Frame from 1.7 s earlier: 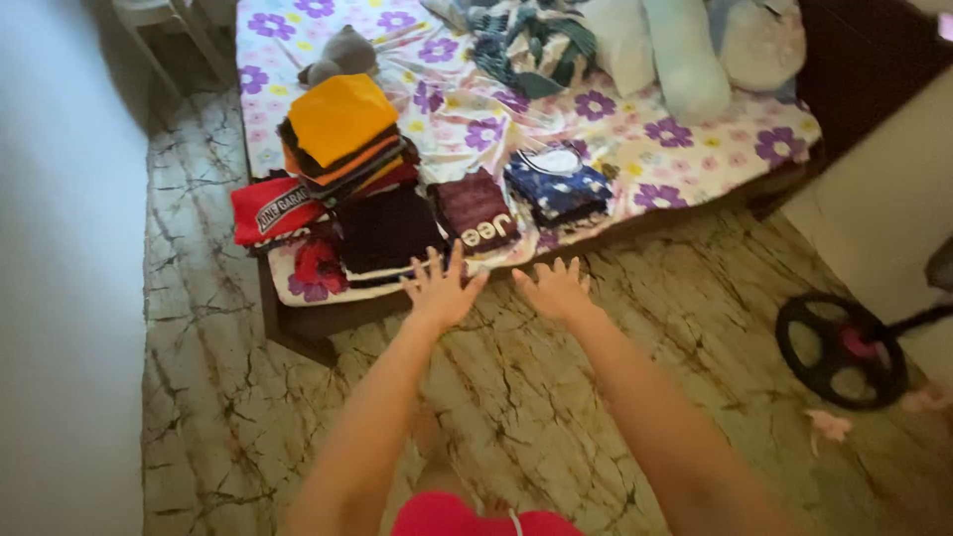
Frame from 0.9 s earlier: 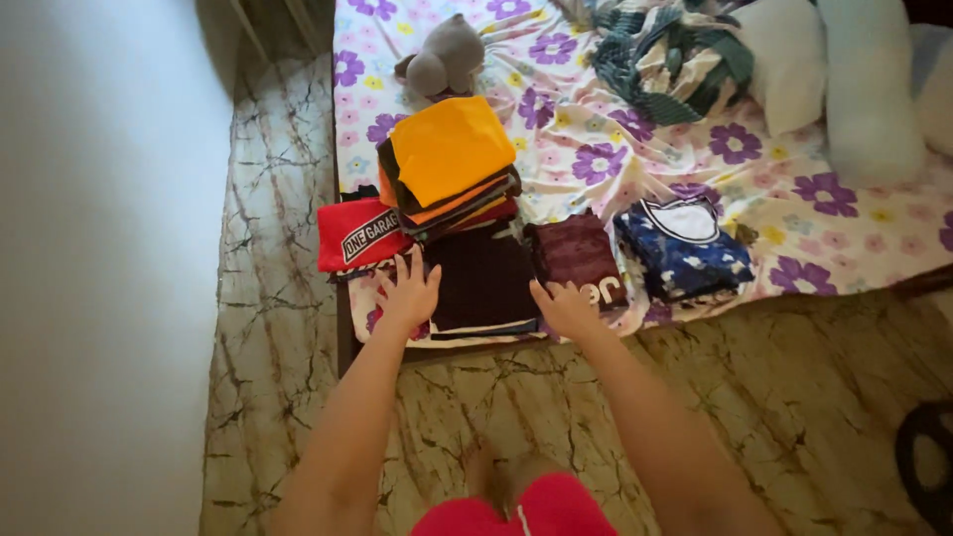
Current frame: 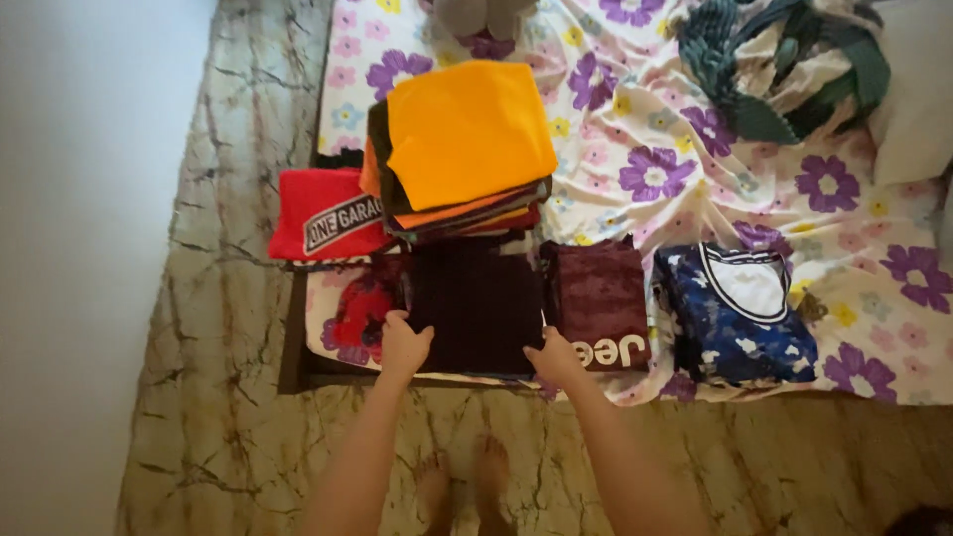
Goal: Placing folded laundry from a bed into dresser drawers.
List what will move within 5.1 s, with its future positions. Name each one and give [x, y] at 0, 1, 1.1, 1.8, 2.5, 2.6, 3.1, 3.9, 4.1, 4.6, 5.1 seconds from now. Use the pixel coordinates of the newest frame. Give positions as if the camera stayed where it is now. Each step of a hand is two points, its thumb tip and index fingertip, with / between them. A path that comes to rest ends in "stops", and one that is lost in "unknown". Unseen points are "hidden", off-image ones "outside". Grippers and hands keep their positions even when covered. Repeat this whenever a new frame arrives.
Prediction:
dark folded garment: [475, 313] [473, 309] [472, 308] [472, 319] [479, 309] [482, 304] [495, 290] [482, 309] stops
left hand: [431, 327]/[401, 311] [433, 333]/[401, 321] [438, 327]/[401, 314] [431, 349]/[419, 338] [433, 331]/[446, 303] [431, 325]/[444, 288] [439, 272]/[439, 244] [421, 295]/[420, 280] [425, 308]/[434, 301] [447, 322]/[442, 302] [448, 348]/[452, 315]
right hand: [527, 350]/[546, 329] [516, 343]/[533, 340] [515, 338]/[536, 340] [520, 365]/[530, 356] [543, 359]/[529, 315] [543, 326]/[539, 306] [566, 286]/[583, 249] [545, 322]/[548, 298] [541, 336]/[541, 313] [541, 339]/[545, 316] [535, 326]/[542, 328]

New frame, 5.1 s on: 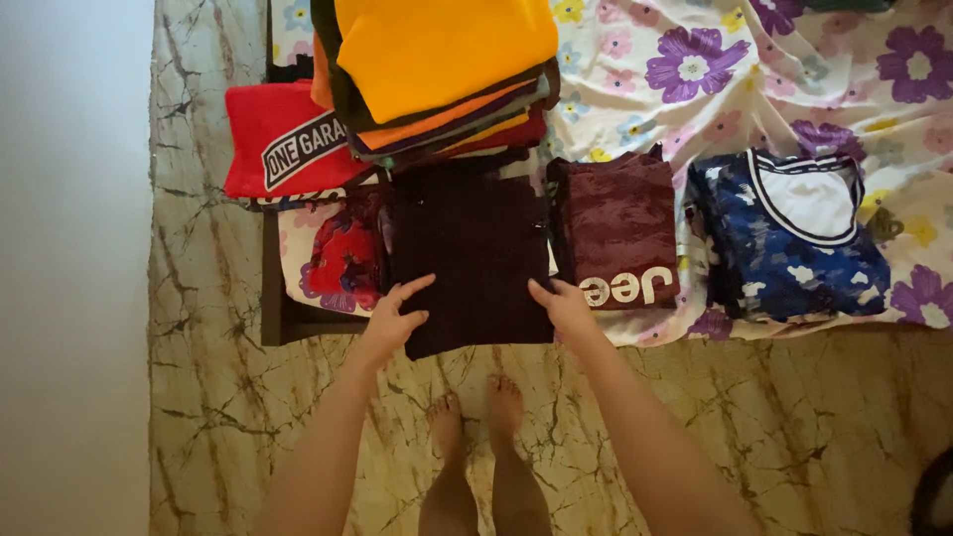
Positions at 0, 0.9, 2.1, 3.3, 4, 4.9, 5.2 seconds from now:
dark folded garment: [471, 268] [480, 258] [468, 238] [471, 220] [494, 211] [893, 379] outside
left hand: [427, 316]/[430, 275] [431, 289]/[435, 247] [421, 262]/[389, 260] [381, 222]/[401, 212] [351, 209]/[396, 167] [535, 236]/[716, 146] [818, 288]/[931, 312]
right hand: [531, 283]/[541, 282] [552, 271]/[565, 262] [523, 256]/[542, 273] [556, 228]/[540, 225] [624, 162]/[567, 133] outside outside

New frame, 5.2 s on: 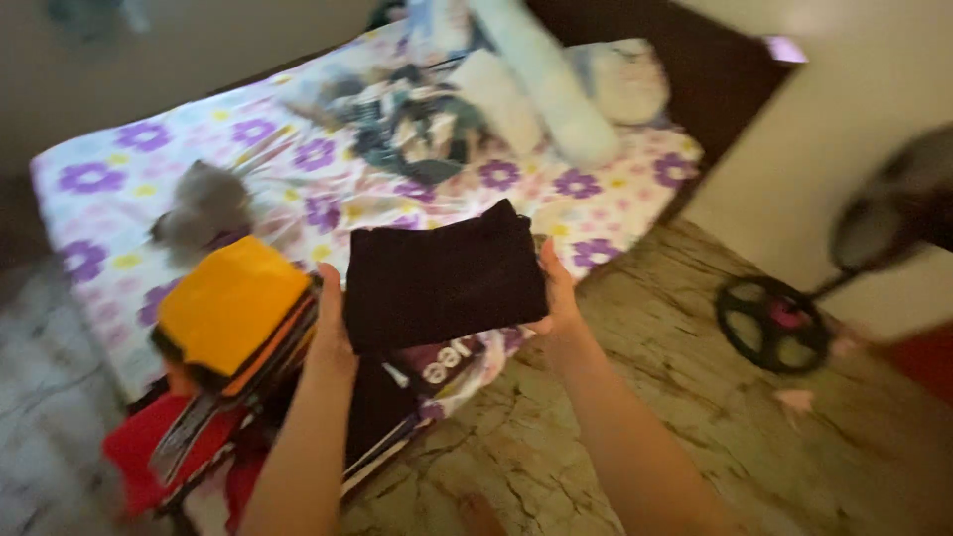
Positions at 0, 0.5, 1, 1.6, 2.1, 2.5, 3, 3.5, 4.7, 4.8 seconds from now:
dark folded garment: [444, 280] [546, 315] [715, 428] outside outside outside hidden hidden outside outside
left hand: [322, 263]/[381, 248] [485, 294]/[499, 297] [657, 366]/[667, 375] outside outside outside unknown
right hand: [552, 236]/[494, 238] [623, 335]/[618, 303] [836, 472]/[792, 454] outside outside unknown

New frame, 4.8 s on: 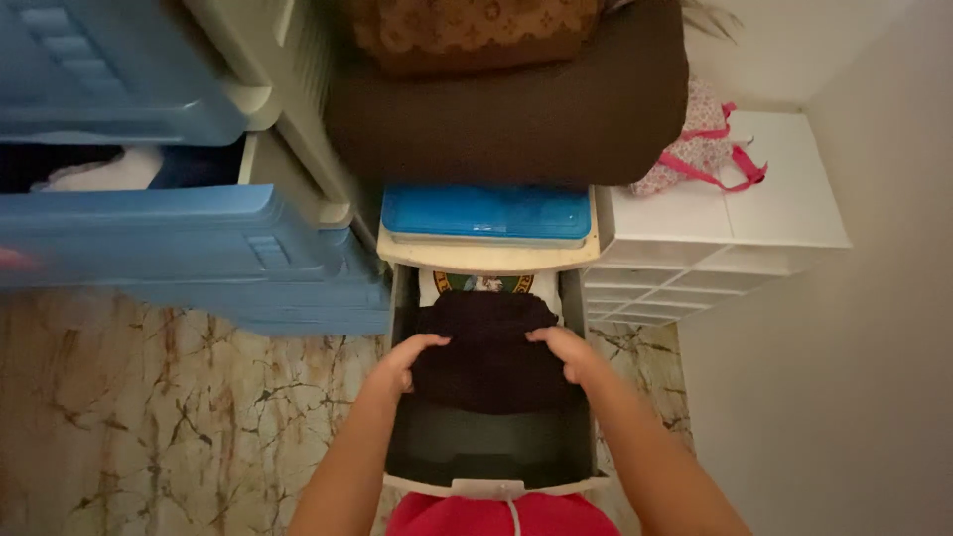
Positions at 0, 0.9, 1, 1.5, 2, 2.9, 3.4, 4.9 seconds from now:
dark folded garment: [487, 353] [458, 264] [456, 253] [457, 232] [446, 226] [433, 217] [434, 248] [411, 274]
left hand: [447, 339]/[446, 345] [430, 270]/[416, 273] [431, 262]/[415, 266] [428, 258]/[422, 249] [429, 264]/[424, 259] [475, 328]/[458, 268] [475, 329]/[455, 271] [434, 350]/[425, 292]
right hand: [527, 335]/[521, 339] [529, 285]/[529, 268] [533, 279]/[534, 266] [534, 254]/[538, 248] [523, 263]/[524, 255] [462, 291]/[491, 262] [469, 309]/[490, 271] [465, 336]/[463, 294]

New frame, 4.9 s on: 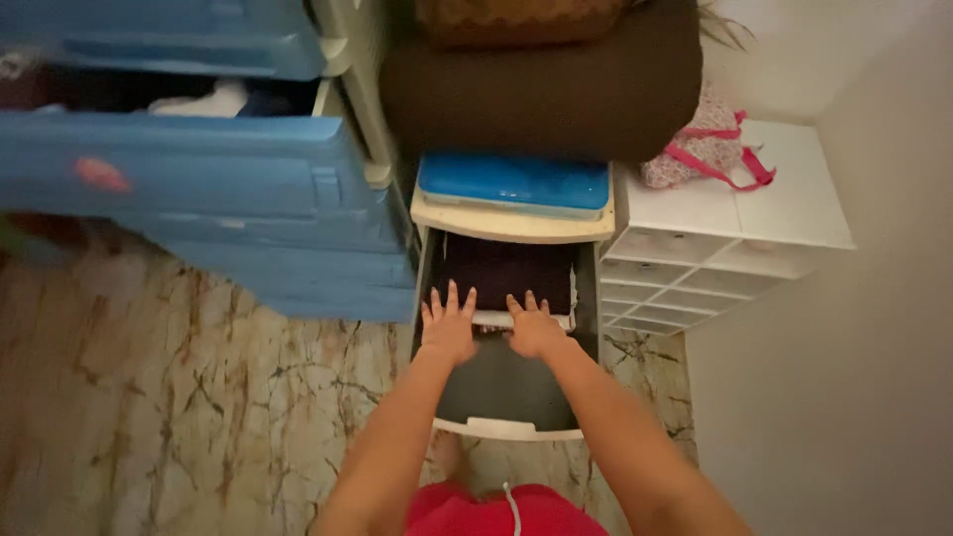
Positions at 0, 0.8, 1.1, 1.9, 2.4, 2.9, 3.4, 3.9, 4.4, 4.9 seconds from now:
left hand: [475, 346]/[472, 288] [419, 334]/[383, 289] [353, 393]/[301, 364] outside outside outside unknown
right hand: [508, 336]/[509, 294] [427, 317]/[416, 268] [370, 359]/[347, 317] outside outside outside outside outside unknown

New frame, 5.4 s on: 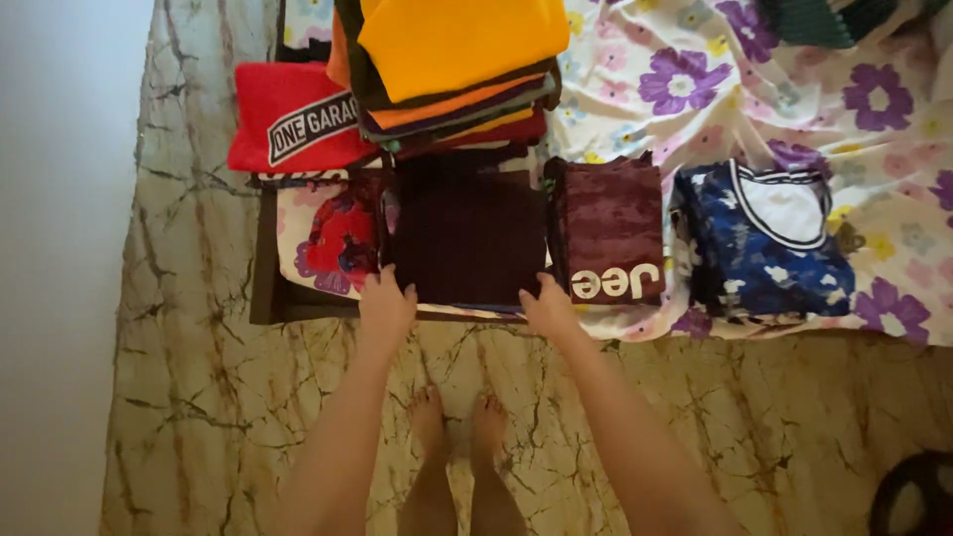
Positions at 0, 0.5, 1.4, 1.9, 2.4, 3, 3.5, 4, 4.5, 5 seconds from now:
dark folded garment: [469, 243] [474, 243] [474, 249] [479, 249] [476, 246] [475, 268] [475, 249] [475, 248] [476, 246] [466, 237]
left hand: [412, 285]/[389, 263] [423, 256]/[401, 247] [425, 218]/[402, 209] [441, 186]/[409, 188] [448, 191]/[440, 184] [433, 257]/[427, 246] [429, 240]/[411, 197] [421, 241]/[394, 230] [422, 227]/[397, 217] [447, 240]/[441, 219]
right hand: [523, 291]/[541, 271] [520, 284]/[543, 262] [529, 236]/[557, 215] [526, 205]/[555, 182] [527, 205]/[538, 195] [558, 238]/[561, 230] [535, 231]/[549, 216] [530, 239]/[536, 236] [527, 235]/[554, 224] [463, 202]/[475, 199]

